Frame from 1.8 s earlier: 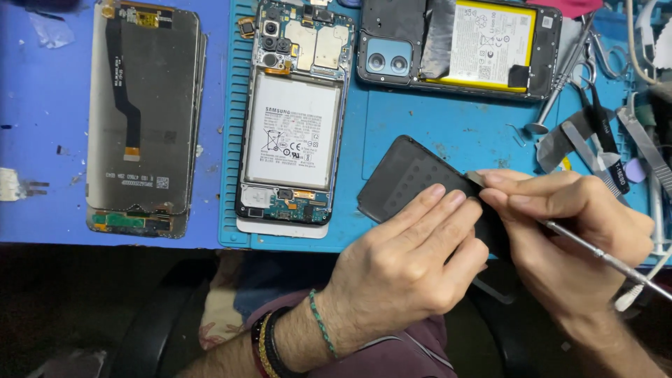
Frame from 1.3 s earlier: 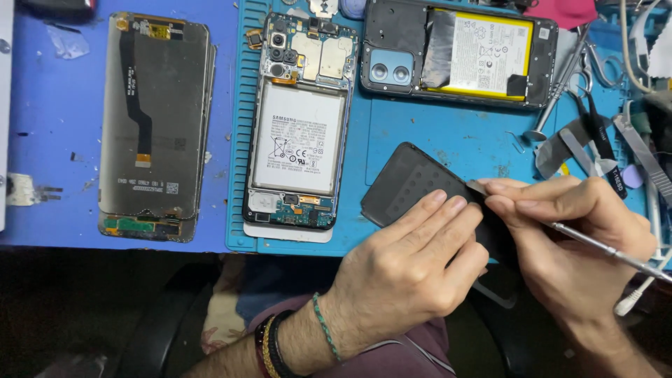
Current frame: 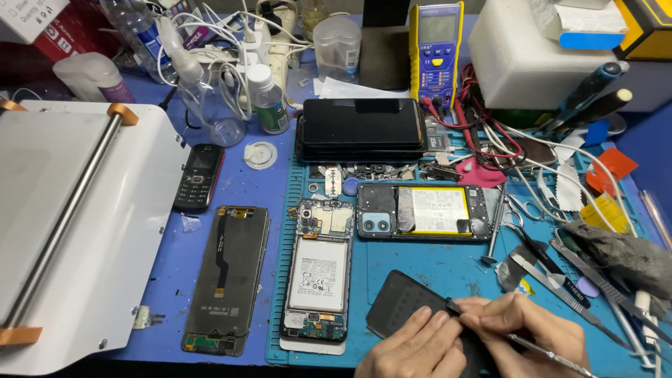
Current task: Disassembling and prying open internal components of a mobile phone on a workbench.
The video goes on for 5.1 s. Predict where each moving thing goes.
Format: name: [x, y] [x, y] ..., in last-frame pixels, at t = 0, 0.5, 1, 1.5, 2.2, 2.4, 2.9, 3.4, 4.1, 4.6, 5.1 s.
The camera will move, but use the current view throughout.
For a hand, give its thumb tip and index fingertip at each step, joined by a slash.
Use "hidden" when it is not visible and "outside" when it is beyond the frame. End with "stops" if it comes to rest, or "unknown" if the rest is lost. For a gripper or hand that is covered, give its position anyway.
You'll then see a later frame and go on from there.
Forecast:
black phone back cover: [435, 323] [431, 321] [434, 321] [434, 326] [434, 328] [437, 334] [428, 324] [437, 328] [447, 340] stops
metal-handled scraper knife: [527, 343] [516, 346] [521, 345] [518, 347] [524, 346] [538, 347] [522, 350] [548, 328] [542, 352] [535, 349] [536, 352]
left hand: [453, 338]/[449, 344] [450, 335]/[447, 341] [453, 338]/[449, 344] [451, 344]/[449, 350] [453, 344]/[450, 350] [453, 358]/[448, 340] [445, 346]/[441, 347] [449, 347]/[446, 346] [440, 340]/[440, 334] stops
right hand: [466, 327]/[493, 344] [459, 324]/[471, 334] [464, 329]/[484, 342] [462, 328]/[482, 343] [467, 332]/[480, 340] [465, 323]/[484, 333] [458, 321]/[476, 331] [497, 309]/[534, 312] [482, 336]/[512, 341] [477, 332]/[505, 341] [476, 337]/[506, 346]

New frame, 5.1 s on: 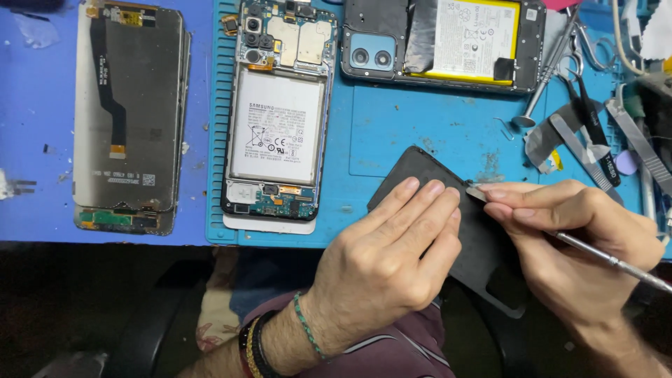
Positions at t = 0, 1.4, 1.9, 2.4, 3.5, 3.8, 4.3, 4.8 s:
metal-handled scraper knife: [578, 244] [577, 240] [568, 244] [566, 243] [576, 239] [561, 249] [566, 240] [569, 249]
right hand: [489, 214]/[535, 233] [488, 210]/[536, 228] [482, 213]/[518, 224] [482, 213]/[515, 222] [490, 209]/[538, 228] [481, 215]/[508, 228] [485, 212]/[524, 229] [487, 220]/[521, 232]

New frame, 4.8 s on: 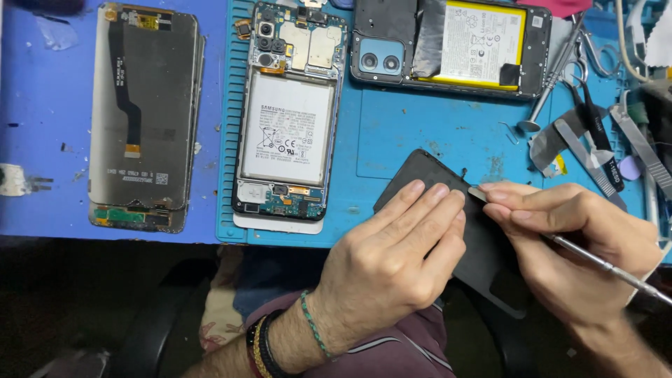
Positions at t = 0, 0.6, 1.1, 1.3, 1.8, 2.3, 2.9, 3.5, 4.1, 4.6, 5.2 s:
black phone back cover: [461, 230] [462, 230] [460, 231] [461, 229] [461, 229] [463, 228] [460, 223] [441, 208] [442, 210] [442, 210] [456, 221]
metal-handled scraper knife: [575, 249] [577, 243] [569, 237] [567, 235] [574, 234] [575, 239] [583, 238] [581, 248] [582, 247] [587, 245] [615, 247]
left hand: [452, 226]/[452, 221] [452, 229]/[454, 221] [449, 234]/[449, 223] [448, 232]/[450, 222] [450, 229]/[451, 220] [451, 231]/[452, 222] [456, 230]/[459, 220] [457, 227]/[463, 228] [465, 252]/[468, 234] [468, 246]/[467, 236] [448, 262]/[471, 221]
right hand: [494, 219]/[528, 231] [490, 215]/[528, 230] [485, 211]/[518, 224] [485, 211]/[523, 227] [490, 209]/[532, 222] [492, 213]/[529, 225] [490, 202]/[516, 220] [494, 218]/[515, 236] [495, 217]/[513, 234] [500, 217]/[519, 234] [496, 210]/[524, 227]

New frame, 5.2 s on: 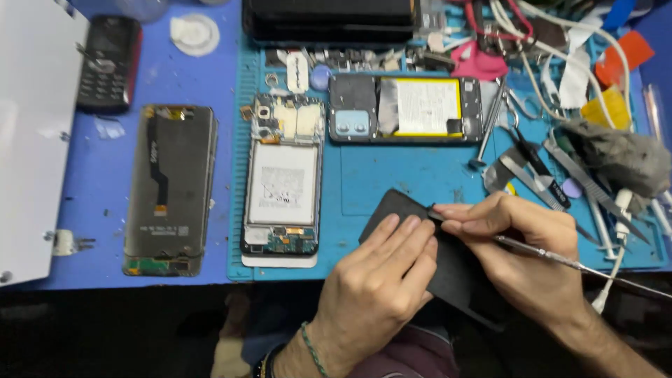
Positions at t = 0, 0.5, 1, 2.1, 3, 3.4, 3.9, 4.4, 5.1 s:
metal-handled scraper knife: [541, 253] [522, 262] [514, 258] [511, 261] [579, 256] [585, 316] [604, 235] [645, 222] [617, 244]
left hand: [425, 283]/[432, 244] [422, 253]/[420, 247] [421, 255]/[420, 246] [420, 258]/[421, 247] [484, 335]/[438, 228] [492, 304]/[481, 292] [489, 250]/[494, 238] [510, 229]/[497, 239] [534, 196]/[534, 198]
right hand: [454, 236]/[475, 246] [444, 231]/[461, 240] [449, 240]/[467, 244] [450, 243]/[462, 246] [523, 243]/[564, 240] [513, 330]/[546, 325] [591, 198]/[561, 207] [606, 212]/[605, 199] [591, 239]/[582, 224]

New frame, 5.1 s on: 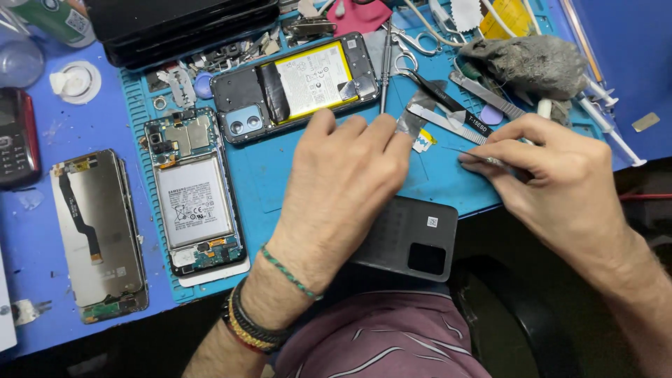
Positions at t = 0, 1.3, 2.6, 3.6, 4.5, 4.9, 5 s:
metal-handled scraper knife: [509, 165] [461, 191] [351, 228] [491, 131] [468, 138] [450, 145] [447, 154]
left hand: [392, 146]/[392, 149] [349, 203]/[354, 189] [303, 279]/[293, 287] [210, 311]/[199, 304] [203, 324]/[202, 322] [372, 319]/[360, 309] [363, 288]/[362, 267]
right hand: [488, 168]/[470, 156] [443, 203]/[432, 195] [325, 265]/[314, 269] [511, 73]/[471, 99] [415, 152]/[423, 140] [399, 161]/[423, 140] [399, 165]/[417, 148]

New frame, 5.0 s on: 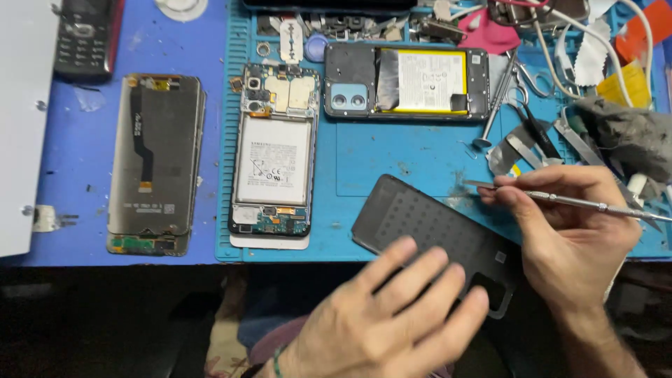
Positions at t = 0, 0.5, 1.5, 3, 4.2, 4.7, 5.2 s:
metal-handled scraper knife: [572, 202] [532, 216] [506, 230] [507, 229] [505, 225] [504, 224] [499, 228]
left hand: [457, 312]/[471, 292] [434, 254]/[437, 233] [425, 253]/[422, 246] stops
right hand: [506, 196]/[538, 185] [463, 217]/[484, 212] [444, 217]/[477, 230] [444, 215]/[472, 227] [443, 216]/[473, 228] [443, 216]/[472, 227] [438, 212]/[462, 221]

